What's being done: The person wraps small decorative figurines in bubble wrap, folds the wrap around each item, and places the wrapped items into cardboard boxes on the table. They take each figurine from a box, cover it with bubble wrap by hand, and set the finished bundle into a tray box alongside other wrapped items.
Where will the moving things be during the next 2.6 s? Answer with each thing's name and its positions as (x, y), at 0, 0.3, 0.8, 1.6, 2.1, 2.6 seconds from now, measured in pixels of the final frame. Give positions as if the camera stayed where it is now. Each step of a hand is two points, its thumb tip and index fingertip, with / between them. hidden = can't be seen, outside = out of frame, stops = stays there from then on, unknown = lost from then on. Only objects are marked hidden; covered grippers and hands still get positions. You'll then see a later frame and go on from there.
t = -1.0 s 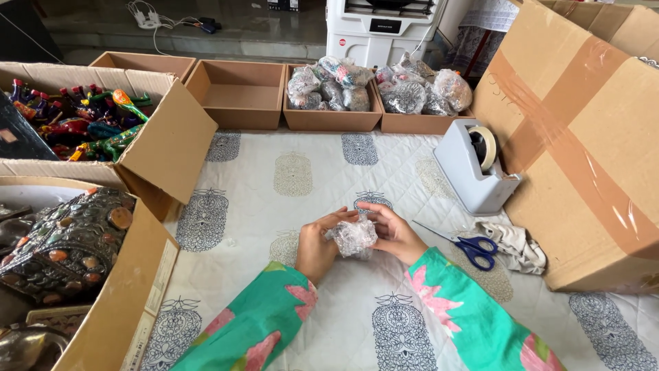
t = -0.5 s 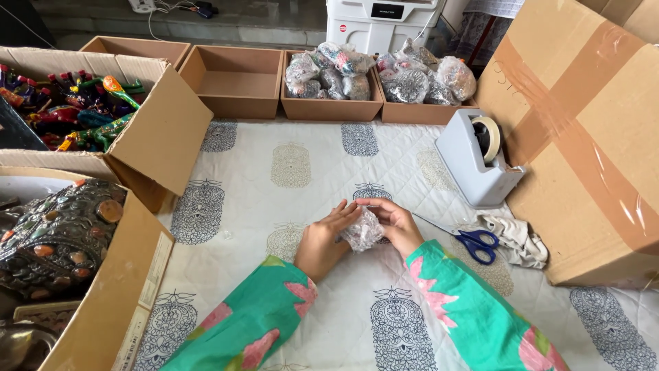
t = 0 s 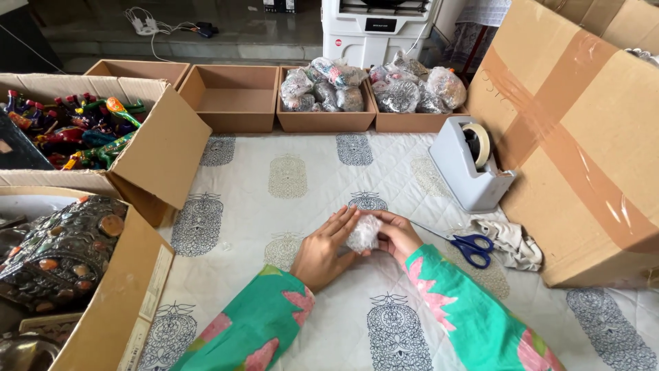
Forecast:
left hand: (359, 255)/(359, 212) (356, 246)/(353, 207) (361, 244)/(348, 201) (367, 248)/(347, 204) (352, 234)/(342, 215) (355, 230)/(347, 219)
right hand: (376, 223)/(364, 214) (365, 217)/(357, 211) (374, 224)/(368, 212) (379, 228)/(365, 190) (356, 235)/(370, 200) (373, 220)/(372, 212)

